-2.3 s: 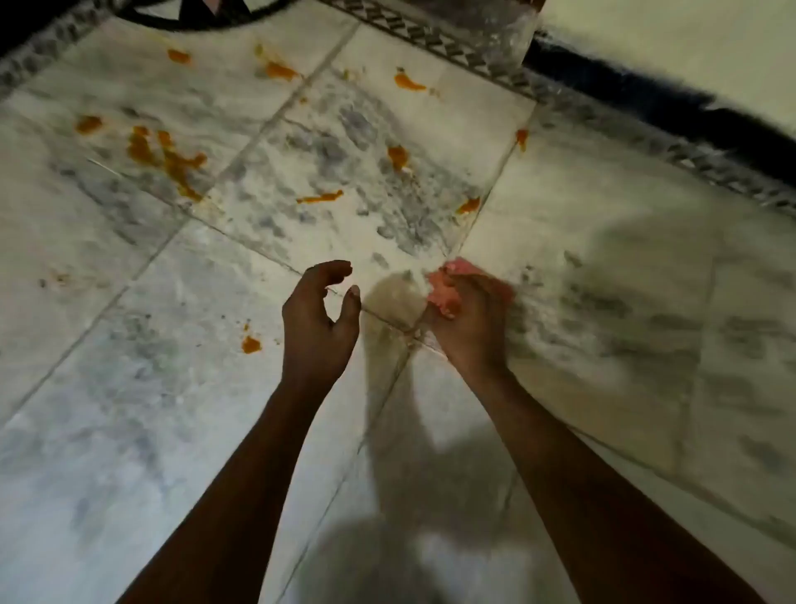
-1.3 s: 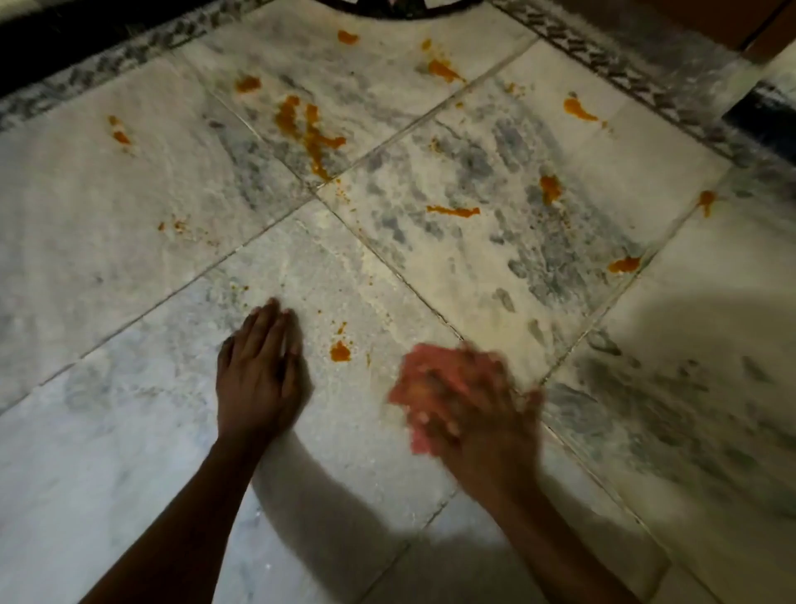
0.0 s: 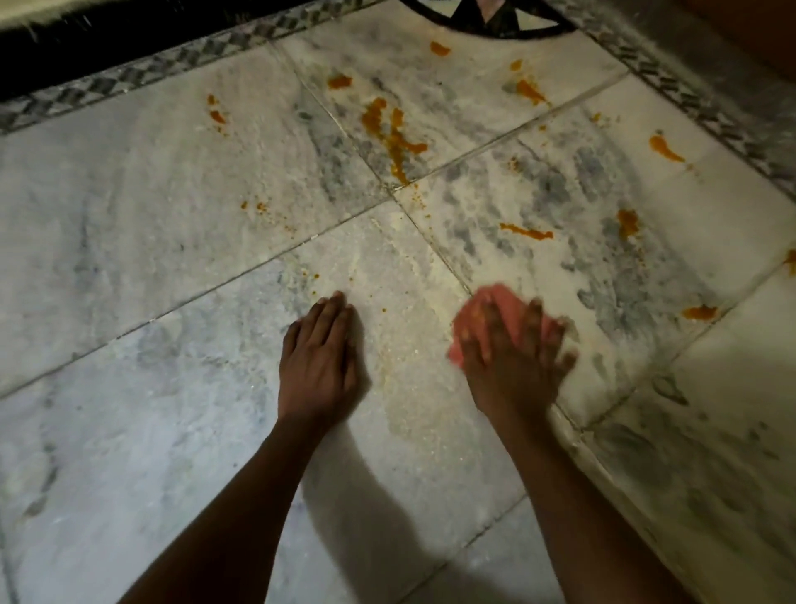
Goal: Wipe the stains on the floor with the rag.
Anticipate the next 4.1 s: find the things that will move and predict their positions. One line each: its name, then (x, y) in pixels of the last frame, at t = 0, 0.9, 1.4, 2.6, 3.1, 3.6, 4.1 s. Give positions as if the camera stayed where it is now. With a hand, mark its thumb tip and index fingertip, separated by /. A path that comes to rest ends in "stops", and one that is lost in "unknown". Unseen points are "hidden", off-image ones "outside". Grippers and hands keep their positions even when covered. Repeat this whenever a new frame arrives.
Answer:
pink rag: (498, 324) (469, 302) (430, 279) (392, 306) (369, 242) (307, 183) (272, 176)
left hand: (351, 346)/(347, 306) (277, 334)/(244, 304) (277, 334)/(243, 302) (267, 338)/(246, 305) (217, 276)/(205, 246) (201, 255)/(186, 230) (198, 264)/(186, 230)
right hand: (473, 333)/(501, 296) (433, 317)/(458, 280) (392, 308)/(412, 270) (375, 329)/(394, 282) (339, 261)/(361, 220) (276, 207)/(297, 176) (246, 198)/(265, 168)

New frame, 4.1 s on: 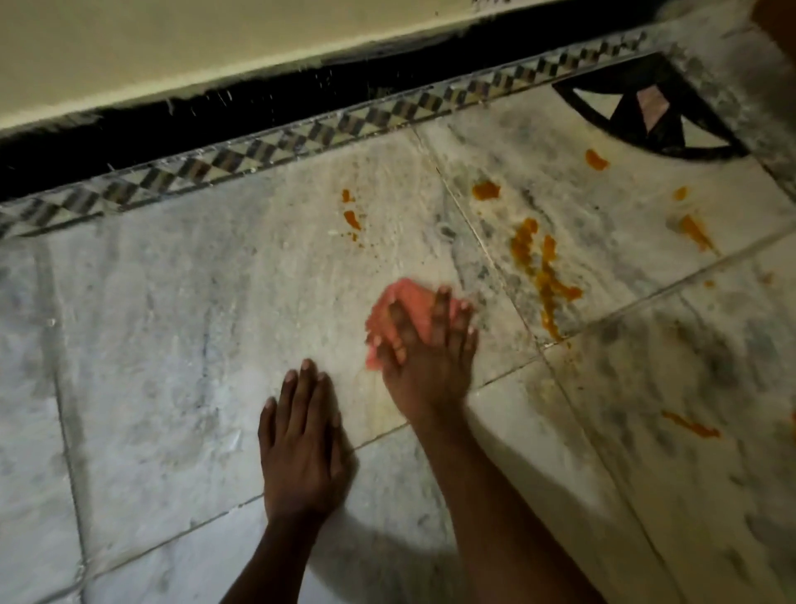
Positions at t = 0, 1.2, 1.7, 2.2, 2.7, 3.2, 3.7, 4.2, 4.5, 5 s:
pink rag: (414, 315) (410, 189) (335, 155) (302, 194) (317, 212) (315, 199) (326, 179) (391, 169) (349, 161) (338, 154)
left hand: (332, 426)/(319, 376) (289, 254)/(277, 217) (286, 255)/(272, 218) (289, 256)/(256, 218) stops
right hand: (385, 340)/(404, 299) (372, 201)/(403, 179) (308, 175)/(325, 140) (289, 221)/(280, 186) (312, 239)/(300, 201) (307, 226)/(302, 184) (328, 193)/(326, 167) (393, 158)/(415, 154) (338, 184)/(336, 147) (321, 181)/(321, 141)

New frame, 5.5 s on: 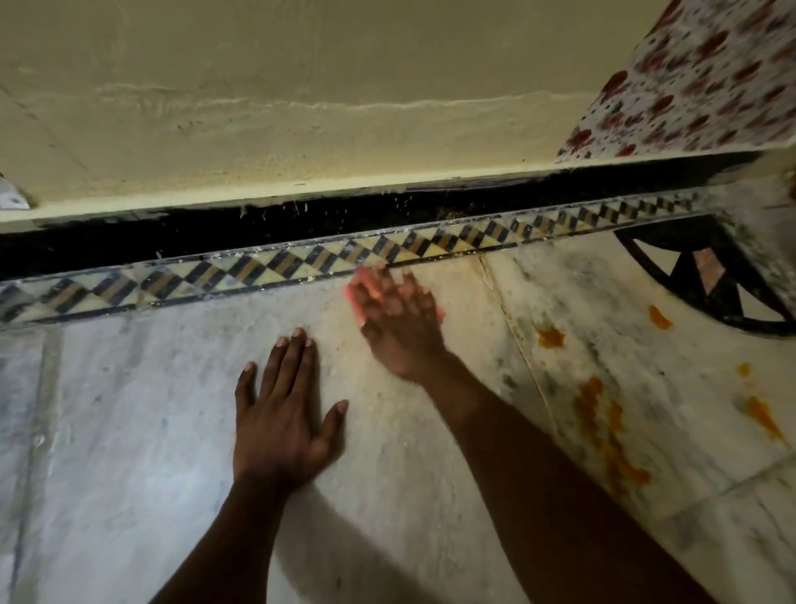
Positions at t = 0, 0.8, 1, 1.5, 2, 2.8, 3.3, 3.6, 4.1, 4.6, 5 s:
pink rag: (377, 293) (493, 343) (461, 326) (493, 309) (479, 294) (553, 247) (541, 247) (553, 313) (590, 340) (619, 363) (641, 428)
left hand: (341, 400)/(310, 341) (359, 408)/(339, 355) (421, 375)/(403, 324) (450, 355)/(436, 312) (446, 349)/(432, 310) (444, 348)/(429, 308) (443, 349)/(429, 308) (448, 348)/(430, 308) (448, 350)/(430, 309) (452, 359)/(432, 317) (532, 480)/(519, 418)
right hand: (365, 315)/(361, 272) (481, 352)/(488, 315) (455, 343)/(451, 304) (480, 327)/(472, 293) (475, 318)/(467, 282) (522, 245)/(545, 222) (510, 249)/(531, 223) (543, 325)/(545, 291) (580, 350)/(589, 321) (601, 370)/(609, 338) (623, 442)/(629, 403)

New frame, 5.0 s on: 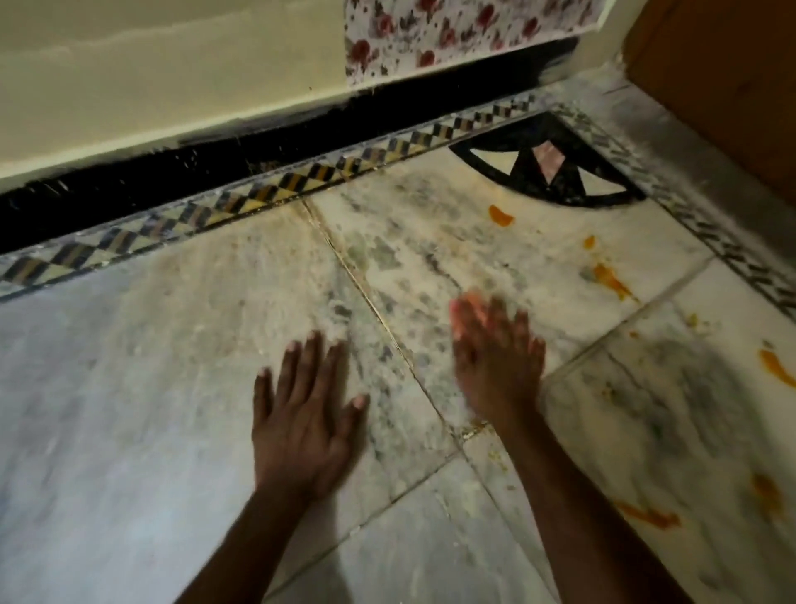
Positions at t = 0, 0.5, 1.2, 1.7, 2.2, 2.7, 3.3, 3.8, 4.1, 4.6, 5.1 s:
pink rag: (476, 319) (494, 304) (456, 372) (463, 377) (497, 471) (567, 518) outside outside outside outside outside
left hand: (355, 395)/(335, 339) (359, 397)/(337, 342) (359, 391)/(334, 339) (364, 395)/(339, 344) (455, 543)/(420, 473) (515, 597)/(457, 516) outside/(463, 521) outside/(528, 603) outside outside outside/(669, 593)
right hand: (460, 336)/(464, 299) (483, 319)/(489, 284) (441, 399)/(443, 354) (443, 406)/(447, 358) (491, 499)/(483, 442) (558, 549)/(551, 494) outside outside outside outside outside

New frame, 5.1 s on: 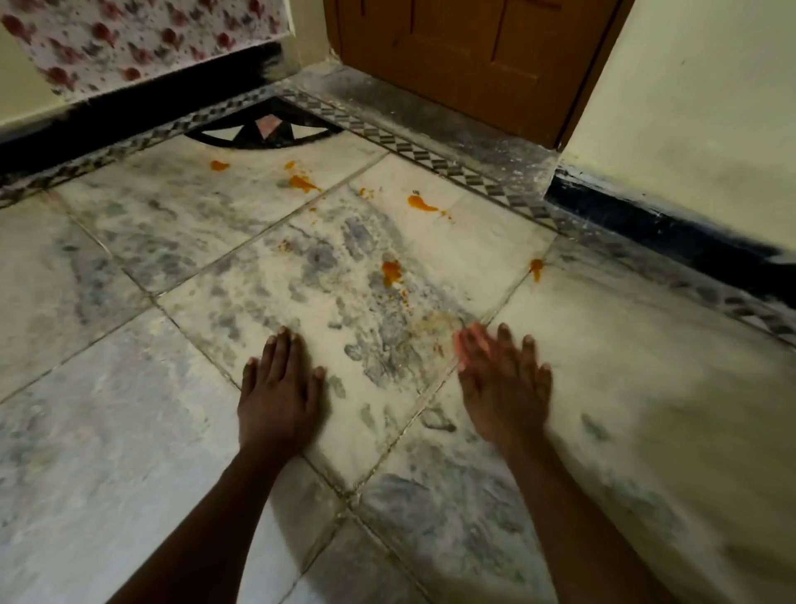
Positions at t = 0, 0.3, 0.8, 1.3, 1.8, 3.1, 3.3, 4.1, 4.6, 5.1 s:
pink rag: (478, 347) (401, 341) (393, 345) (396, 358) (408, 324) (444, 276) (393, 281) (383, 229) (357, 241) (346, 267)
left hand: (317, 368)/(292, 334) (318, 368)/(293, 334) (316, 367)/(292, 337) (317, 368)/(292, 333) (318, 369)/(293, 339) (312, 332)/(289, 301) (305, 326)/(279, 307) (299, 320)/(276, 303) stops
right hand: (464, 366)/(468, 327) (388, 369)/(383, 337) (383, 379)/(378, 341) (389, 392)/(377, 352) (394, 358)/(391, 323) (429, 291)/(437, 263) (387, 307)/(385, 276) (362, 248)/(368, 227) (345, 267)/(346, 237) (336, 289)/(335, 256)

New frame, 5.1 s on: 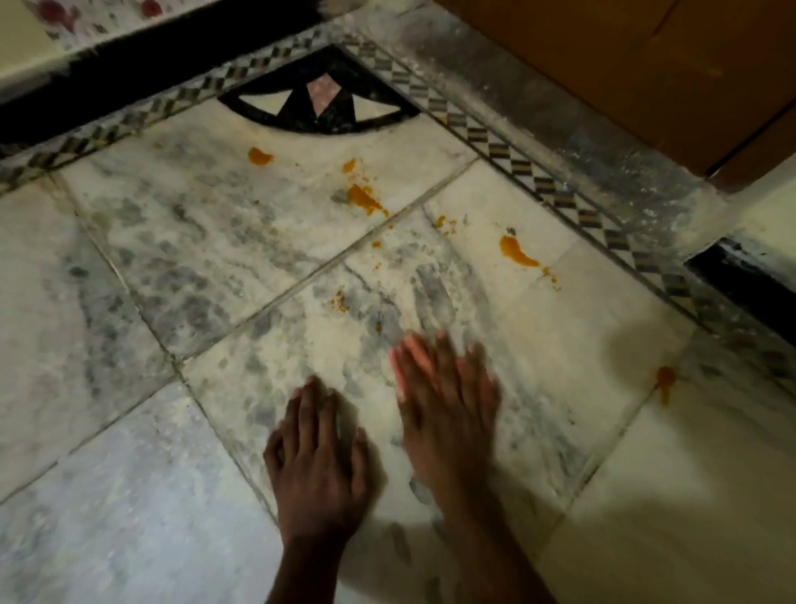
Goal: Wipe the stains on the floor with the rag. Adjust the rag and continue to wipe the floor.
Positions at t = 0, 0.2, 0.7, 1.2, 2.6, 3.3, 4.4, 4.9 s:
pink rag: (423, 364) (482, 358) (507, 366) (459, 473) (453, 559) (522, 555) (463, 551) (498, 511)
left hand: (356, 435)/(327, 395) (355, 436)/(327, 395) (357, 436)/(330, 396) (386, 497)/(389, 457) (417, 471)/(421, 469) (441, 537)/(469, 528) (414, 525)/(428, 506) (434, 468)/(458, 493)
right hand: (407, 390)/(410, 347) (457, 375)/(482, 338) (482, 380)/(504, 343) (458, 465)/(459, 421) (461, 520)/(468, 548) (538, 496)/(555, 526) (475, 553)/(487, 477) (517, 463)/(526, 451)

